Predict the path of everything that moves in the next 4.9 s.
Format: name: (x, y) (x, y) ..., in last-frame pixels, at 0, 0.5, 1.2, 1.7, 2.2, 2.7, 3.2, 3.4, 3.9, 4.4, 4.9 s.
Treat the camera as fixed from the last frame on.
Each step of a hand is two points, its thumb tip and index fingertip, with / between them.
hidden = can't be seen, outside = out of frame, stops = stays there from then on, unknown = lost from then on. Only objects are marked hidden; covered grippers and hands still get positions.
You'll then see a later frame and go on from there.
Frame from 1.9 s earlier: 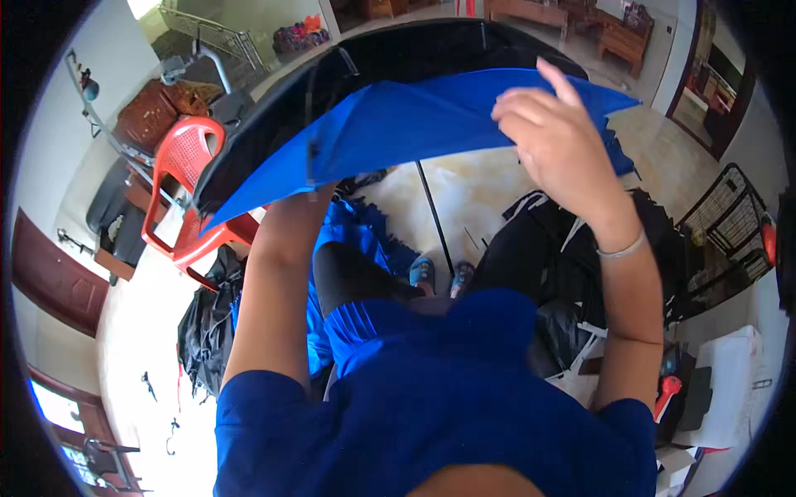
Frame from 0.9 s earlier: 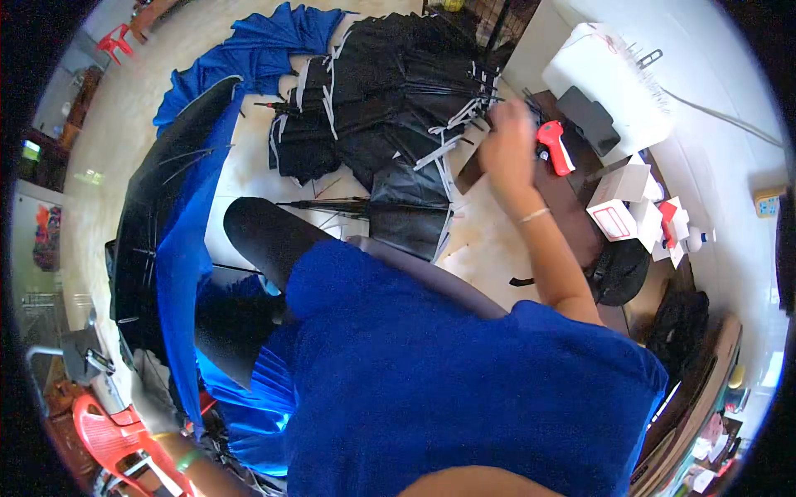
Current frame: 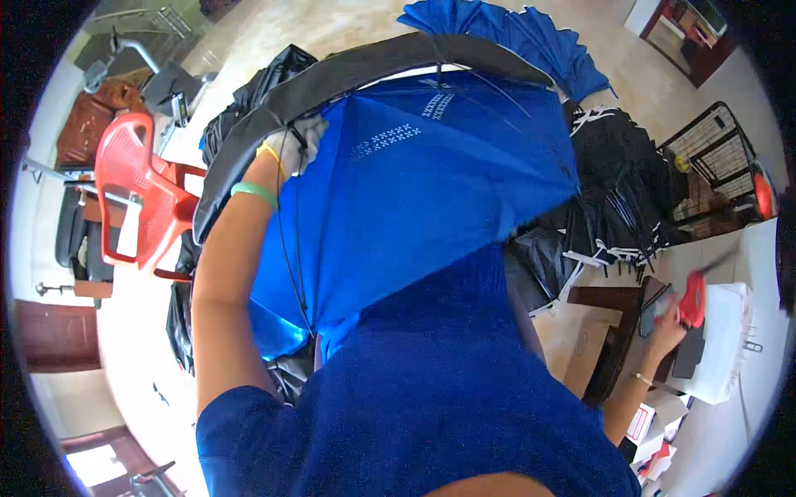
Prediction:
red and white tagging gun: (692, 302) (460, 234) (384, 145) (387, 148) (379, 154) stops
left hand: (315, 112)/(324, 123) (327, 130)/(333, 138) (345, 158)/(345, 163) (345, 154)/(343, 165) (339, 155)/(337, 165) (338, 149)/(335, 163) (335, 149)/(334, 163) stops
right hand: (671, 305)/(675, 305) (462, 231)/(442, 230) (372, 149)/(365, 147) (372, 159)/(367, 156) (369, 162)/(361, 161) (371, 160)/(360, 159) unknown

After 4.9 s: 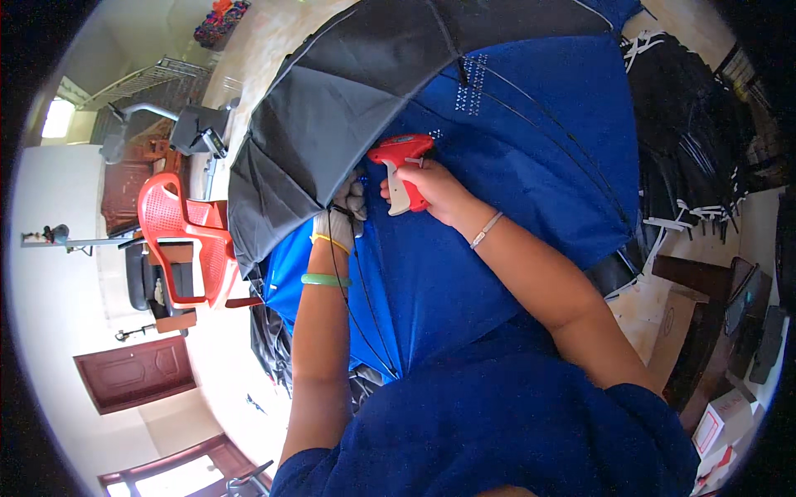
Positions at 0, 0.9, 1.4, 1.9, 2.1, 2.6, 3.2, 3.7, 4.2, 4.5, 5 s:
blue and black double-layer umbrella: (428, 162) (427, 162) (427, 163) (422, 168) (409, 178) (403, 202) (410, 173) (418, 179) (429, 167) (428, 167) (422, 175)
red and white tagging gun: (402, 163) (394, 165) (392, 163) (377, 144) (391, 130) (472, 141) (444, 145) (437, 201) (426, 220) (428, 227) (412, 237)
left hand: (353, 165)/(357, 175) (352, 165)/(353, 176) (350, 163)/(352, 173) (324, 150)/(336, 159) (295, 145)/(320, 146) (393, 222)/(401, 209) (364, 215)/(356, 204) (380, 238)/(369, 231) (374, 240)/(366, 237) (373, 241)/(364, 238) (369, 260)/(360, 256)
right hand: (396, 170)/(384, 165) (385, 179)/(376, 171) (382, 176)/(373, 168) (365, 161)/(358, 155) (377, 137)/(363, 132) (463, 149)/(451, 136) (439, 154)/(426, 143) (431, 221)/(422, 203) (419, 241)/(410, 226) (419, 245)/(412, 232) (403, 253)/(395, 244)

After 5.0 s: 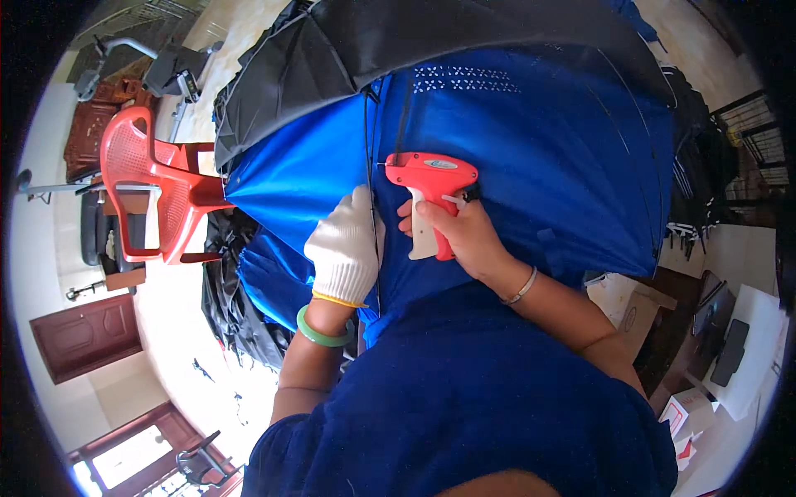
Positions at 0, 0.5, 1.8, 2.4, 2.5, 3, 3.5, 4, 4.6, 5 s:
blue and black double-layer umbrella: (448, 130) (445, 130) (442, 137) (455, 120) (462, 114) (463, 130) (501, 160) (504, 114) (492, 134) (469, 122)
red and white tagging gun: (430, 191) hidden hidden (430, 188) (517, 198) (612, 228) (568, 297) (570, 279) (585, 264) (535, 127)
left hand: (372, 212)/(364, 207) (369, 219)/(361, 213) (366, 225)/(361, 214) (369, 203)/(366, 182) (330, 198)/(319, 160) (207, 162)/(202, 156) (573, 81)/(565, 42) (265, 6)/(223, 12) (427, 38)/(434, 54) (408, 67)/(411, 82)

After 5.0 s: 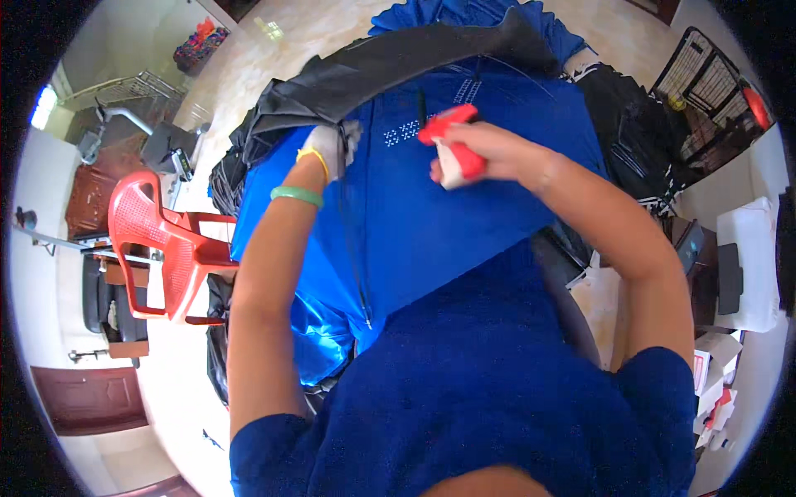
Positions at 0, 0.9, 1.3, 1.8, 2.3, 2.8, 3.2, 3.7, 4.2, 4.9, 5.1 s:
blue and black double-layer umbrella: (410, 155) (419, 157) (416, 157) (415, 157) (415, 158) (416, 158) (415, 157) (413, 156) (400, 174) stops
red and white tagging gun: (450, 139) (389, 153) (392, 153) (391, 151) (389, 154) (387, 153) (386, 154) (395, 119) (398, 173) (405, 204) (401, 203)
left hand: (358, 123)/(362, 134) (360, 156)/(359, 166) (361, 155)/(363, 165) (357, 153)/(360, 163) (361, 155)/(362, 167) (356, 150)/(358, 159) (359, 151)/(363, 160) (316, 124)/(332, 130) (355, 206)/(345, 204) (362, 206)/(354, 212) (361, 207)/(354, 214)
right hand: (439, 138)/(429, 145) (379, 161)/(375, 155) (382, 160)/(377, 154) (382, 157)/(376, 152) (381, 159)/(375, 156) (381, 159)/(375, 155) (376, 163)/(371, 159) (389, 118)/(378, 117) (397, 177)/(383, 182) (396, 217)/(388, 213) (394, 216)/(386, 213)

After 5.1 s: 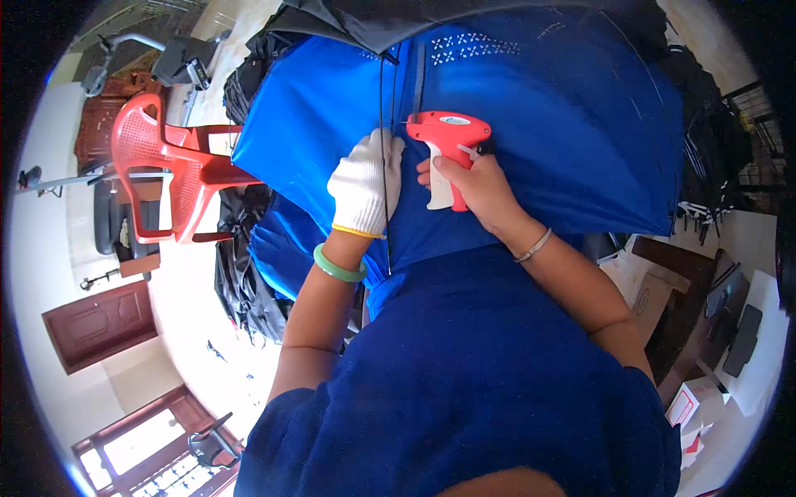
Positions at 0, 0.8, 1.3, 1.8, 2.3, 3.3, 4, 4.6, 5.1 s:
blue and black double-layer umbrella: (458, 109) (456, 109) (468, 95) (485, 92) (525, 100) (466, 101) (468, 97) stops
red and white tagging gun: (448, 145) (445, 150) (464, 144) (673, 186) (524, 276) (560, 276) (437, 67) (431, 83) (428, 81)
left hand: (396, 141)/(386, 148) (403, 148)/(395, 150) (398, 142)/(389, 123) (252, 128)/(267, 118) outside (345, 47)/(359, 60) (387, 79)/(384, 92) (390, 86)/(388, 94) (394, 83)/(393, 93)
right hand: (437, 161)/(427, 153) (439, 164)/(425, 157) (454, 155)/(434, 173) (676, 183)/(665, 166) (509, 311)/(501, 299) (547, 315)/(528, 291) (426, 62)/(413, 57) (416, 88)/(410, 81) (415, 87)/(408, 80)

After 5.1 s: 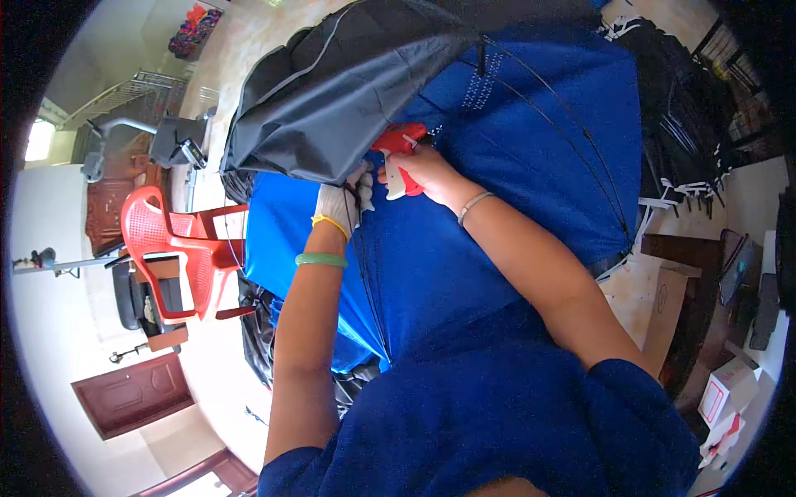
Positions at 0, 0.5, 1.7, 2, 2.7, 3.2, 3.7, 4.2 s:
blue and black double-layer umbrella: (435, 155) (433, 163) (428, 180) (423, 179) (418, 186) (423, 169) (445, 153) (468, 172)
red and white tagging gun: (399, 149) (392, 139) (411, 225) (412, 232) (408, 233) (412, 231) (664, 181) (486, 338)
left hand: (367, 161)/(369, 170) (345, 146)/(355, 151) (367, 241)/(357, 246) (370, 241)/(359, 246) (374, 247)/(366, 250) (376, 244)/(368, 245) (260, 224)/(270, 210) (499, 65)/(498, 4)
right hand: (388, 160)/(381, 151) (380, 148)/(372, 143) (404, 249)/(399, 241) (406, 250)/(399, 241) (402, 248)/(395, 240) (401, 241)/(396, 259) (667, 177)/(647, 156) (485, 350)/(469, 329)

